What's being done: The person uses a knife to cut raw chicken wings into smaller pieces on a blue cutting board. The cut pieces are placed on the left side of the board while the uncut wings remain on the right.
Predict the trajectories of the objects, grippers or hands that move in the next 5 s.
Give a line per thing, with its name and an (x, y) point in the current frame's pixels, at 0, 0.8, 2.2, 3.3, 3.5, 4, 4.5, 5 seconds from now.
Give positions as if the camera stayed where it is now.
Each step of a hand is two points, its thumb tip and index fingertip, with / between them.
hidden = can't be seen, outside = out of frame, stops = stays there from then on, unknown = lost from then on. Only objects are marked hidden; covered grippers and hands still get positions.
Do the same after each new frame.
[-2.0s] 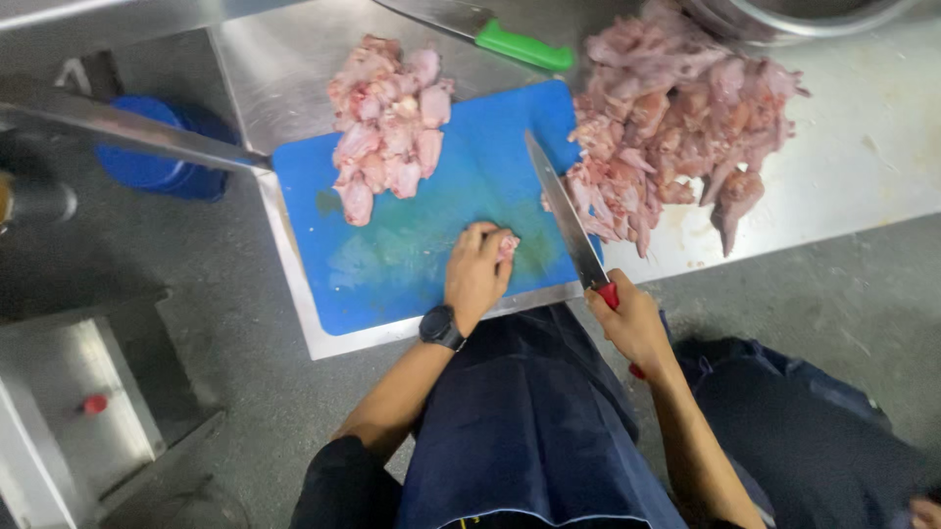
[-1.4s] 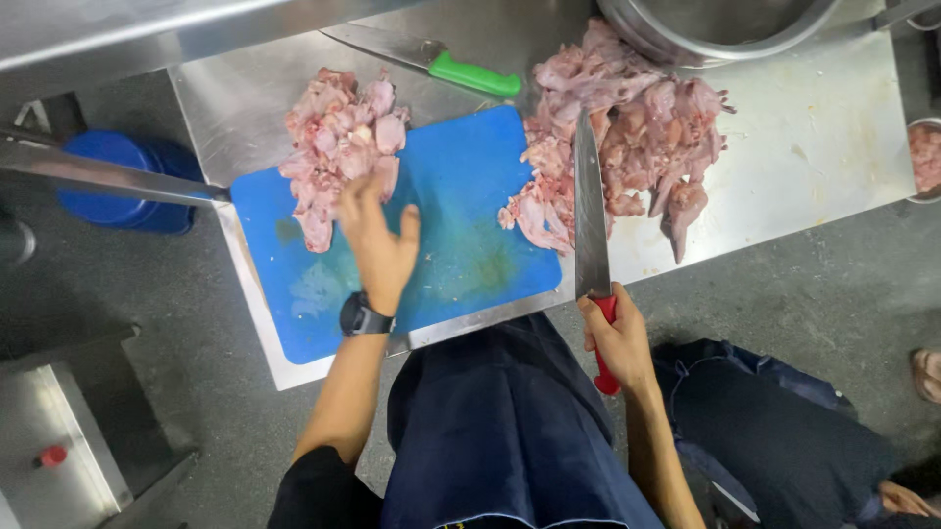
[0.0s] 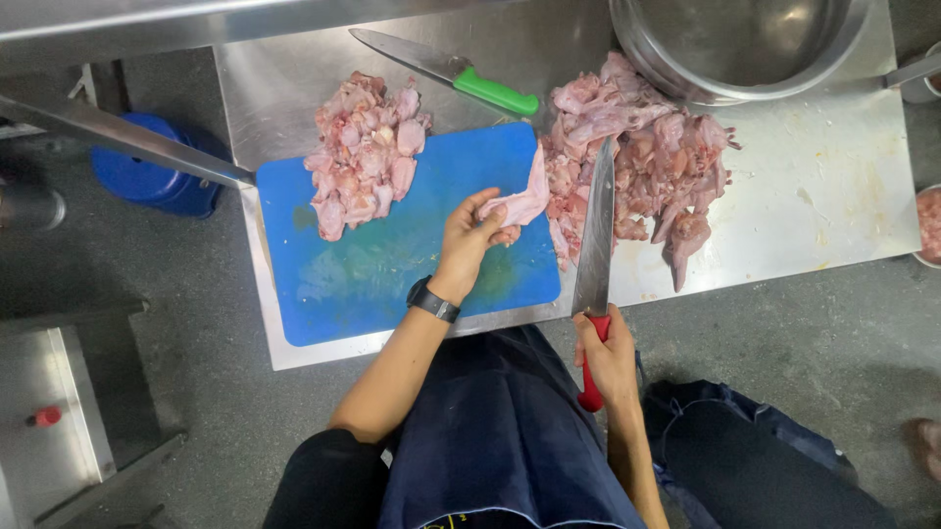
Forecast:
red-handled knife: (595, 275) (525, 202) (525, 202) (525, 202) (535, 205) (546, 272) (537, 288) (535, 299)
pale raw chicken wing: (522, 203) (503, 218) (523, 277) (587, 240) hidden hidden hidden hidden
raw chicken wing with dark drumette: (685, 240) (685, 240) (685, 240) (685, 240) (685, 240) (685, 240) (685, 240) (722, 264)
left hand: (501, 208)/(499, 194) (489, 241)/(495, 234) (515, 303)/(518, 286) (488, 317)/(488, 286) (515, 308)/(522, 288) (538, 247)/(545, 232) (662, 272)/(672, 243) (719, 261)/(722, 243)
right hand: (579, 316)/(580, 318) (543, 257)/(560, 216) (530, 267)/(532, 265) (579, 266)/(608, 240) (560, 279)/(573, 244) (557, 333)/(563, 314) (557, 337)/(571, 316) (564, 363)/(572, 331)

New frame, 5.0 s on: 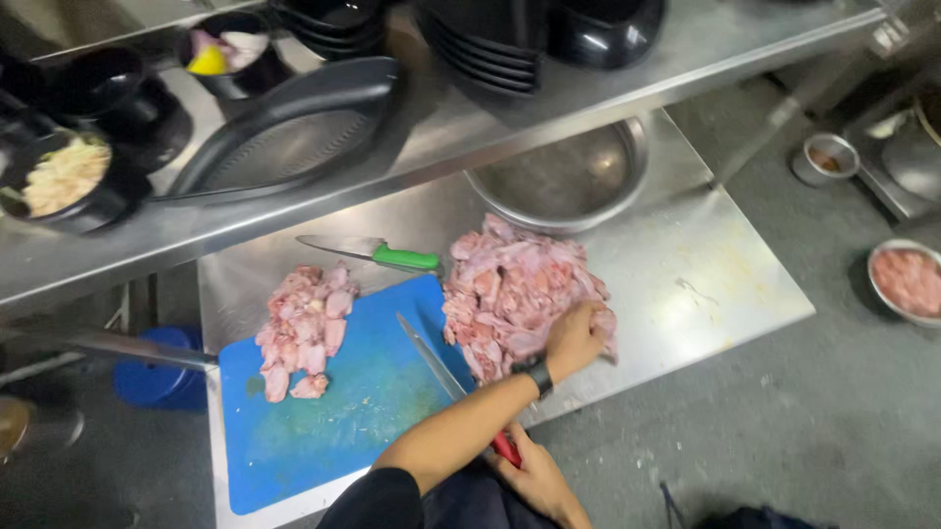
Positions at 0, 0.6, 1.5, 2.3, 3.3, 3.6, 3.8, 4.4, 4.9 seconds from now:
red-handled knife: (463, 397) (524, 362) (472, 423) (434, 364) (479, 411) (476, 413) (459, 417) (430, 384) (511, 389)
raw chicken wing with dark drumette: (603, 326) (366, 415) (403, 367) (405, 376) (388, 371) (384, 370) (381, 374) (382, 380) (373, 376)
left hand: (601, 324)/(601, 308) (386, 409)/(381, 411) (407, 390)/(400, 374) (408, 395)/(403, 388) (395, 380)/(399, 363) (404, 395)/(387, 365) (394, 383)/(388, 375) (392, 390)/(386, 387) (378, 393)/(380, 365)
right hand: (494, 455)/(498, 420) (537, 418)/(536, 397) (468, 456)/(477, 447) (434, 401)/(449, 392) (466, 446)/(481, 452) (469, 452)/(486, 448) (454, 447)/(466, 434) (429, 410)/(437, 400) (497, 425)/(511, 425)

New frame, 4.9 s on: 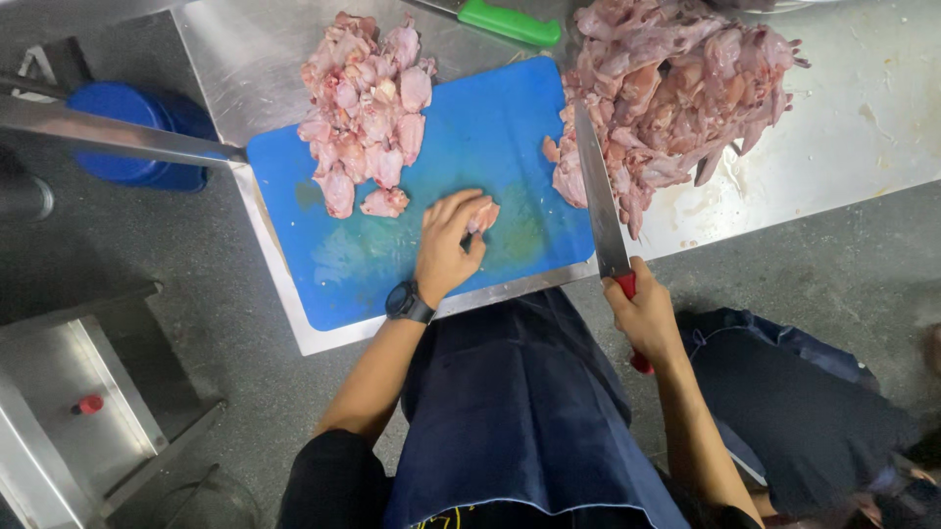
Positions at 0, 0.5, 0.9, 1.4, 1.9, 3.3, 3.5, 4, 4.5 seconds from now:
red-handled knife: (609, 240) (563, 248) (532, 259) (525, 248) (600, 233) (614, 228) (575, 248) (542, 228) (532, 198)
chicken wing flat with tip: (569, 182) (569, 182) (569, 182) (569, 182) hidden (573, 203) (521, 199) (507, 205) (515, 200)
left hand: (477, 235)/(486, 203) (515, 244)/(493, 204) (493, 227)/(487, 220) (488, 221)/(481, 217) (478, 226)/(475, 210) (531, 221)/(559, 187) (502, 232)/(501, 190) (503, 219)/(503, 212) (504, 226)/(505, 228)
right hand: (606, 281)/(616, 281) (567, 292)/(580, 286) (543, 298)/(557, 290) (539, 289)/(553, 274) (605, 276)/(621, 273) (602, 280)/(604, 275) (578, 289)/(579, 288) (546, 256)/(554, 254) (539, 247)/(557, 248)

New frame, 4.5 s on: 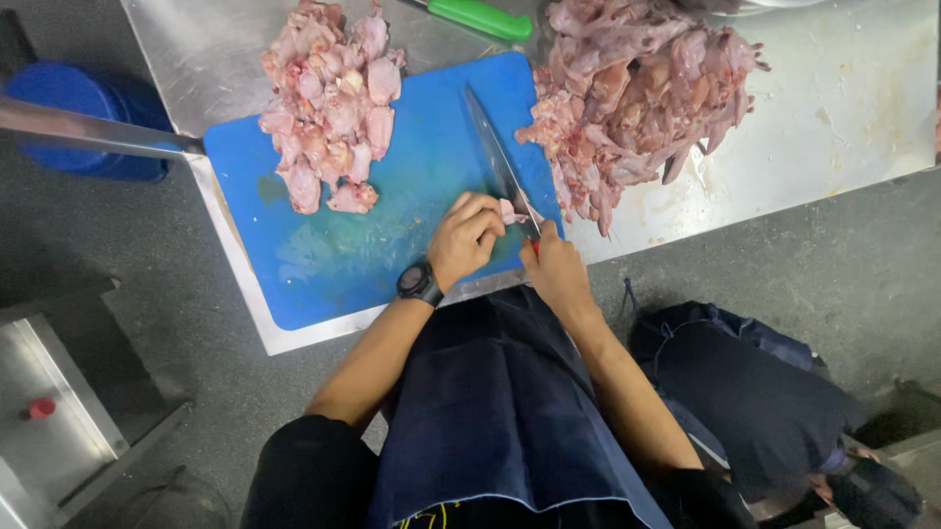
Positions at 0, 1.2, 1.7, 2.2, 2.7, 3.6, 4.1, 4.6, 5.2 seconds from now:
red-handled knife: (522, 206) (653, 244) (688, 259) (693, 262) (623, 237) (540, 270) (501, 227) (560, 297) (560, 244)
raw chicken wing: hidden hidden hidden (611, 61) (536, 217) (500, 218) (485, 221) (429, 214) (497, 197)
chicken wing flat with tip: hidden hidden hidden hidden hidden hidden (510, 214) (510, 214) (559, 176)
left hand: (494, 234)/(495, 237) (560, 198)/(566, 168) (604, 166)/(622, 141) (611, 66)/(603, 45) (518, 235)/(521, 180) (484, 238)/(475, 213) (484, 235)/(473, 215) (453, 205)/(429, 200) (494, 213)/(498, 206)
right hand: (529, 254)/(546, 255) (635, 290)/(633, 292) (664, 292)/(662, 294) (665, 298)/(663, 299) (613, 285)/(613, 284) (547, 299)/(550, 291) (509, 260)/(526, 254) (573, 321)/(584, 317) (561, 279)/(566, 280)

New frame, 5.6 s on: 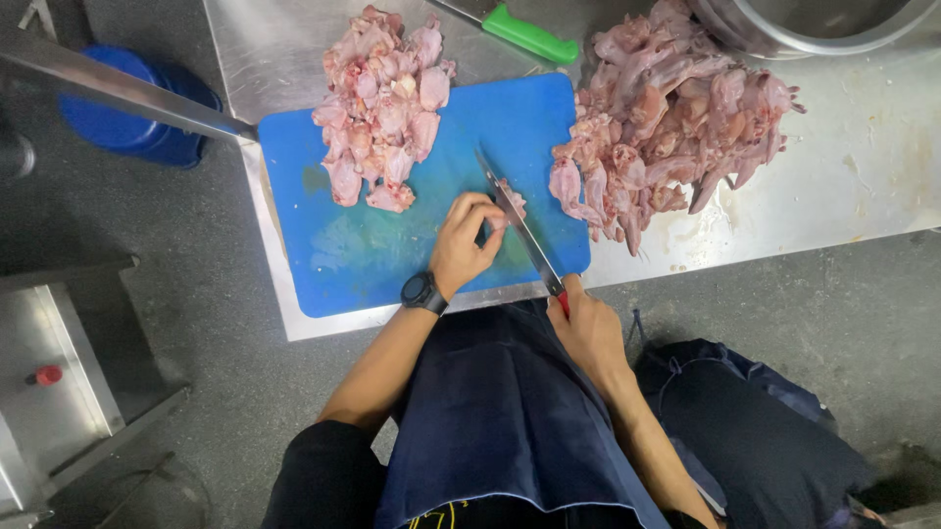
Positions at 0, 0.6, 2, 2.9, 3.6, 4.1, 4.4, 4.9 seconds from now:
red-handled knife: (543, 267) (562, 260) (549, 275) (545, 243) (625, 316) (636, 294) (631, 277) (626, 282)
raw chicken wing: (503, 210) (506, 214) (509, 222) (510, 225) (456, 248) (527, 214) (476, 212) hidden
left hand: (502, 230)/(500, 217) (493, 225)/(494, 219) (509, 236)/(507, 227) (507, 234)/(506, 232) (479, 239)/(473, 229) (533, 222)/(545, 203) (475, 192)/(486, 192) (549, 212)/(578, 187)
right hand: (554, 304)/(568, 291) (580, 296)/(592, 286) (557, 314)/(571, 308) (563, 270)/(573, 262) (631, 353)/(633, 347) (620, 333)/(624, 334) (615, 314)/(619, 317) (610, 320)/(612, 324)

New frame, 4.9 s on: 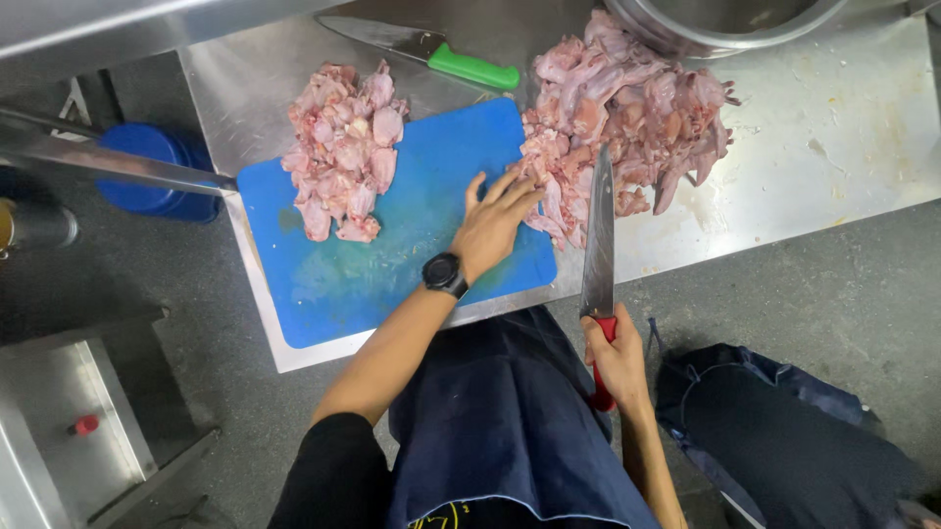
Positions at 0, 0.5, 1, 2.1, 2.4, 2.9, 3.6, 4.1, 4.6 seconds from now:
red-handled knife: (598, 279) (550, 299) (539, 308) (581, 258) (559, 293) (576, 294) (570, 274) (539, 280) (529, 288)
chicken wing flat with tip: (532, 206) (500, 239) (499, 245) (321, 215) hidden hidden hidden hidden hidden
raw chicken wing with pointed tip: hidden hidden hidden hidden hidden (589, 91) (500, 244) (488, 242) (492, 242)
left hand: (512, 218)/(534, 192) (492, 254)/(486, 240) (491, 251)/(486, 244) (339, 212)/(329, 203) (404, 185)/(398, 172) (600, 107)/(594, 92) (485, 243)/(478, 222) (482, 247)/(477, 237) (480, 244)/(473, 231)
right hand: (585, 319)/(590, 322) (555, 333)/(554, 333) (531, 321)/(546, 315) (575, 299)/(579, 297) (569, 326)/(581, 318) (585, 333)/(594, 324) (575, 314)/(578, 312) (547, 312)/(550, 315) (533, 318)/(545, 312)

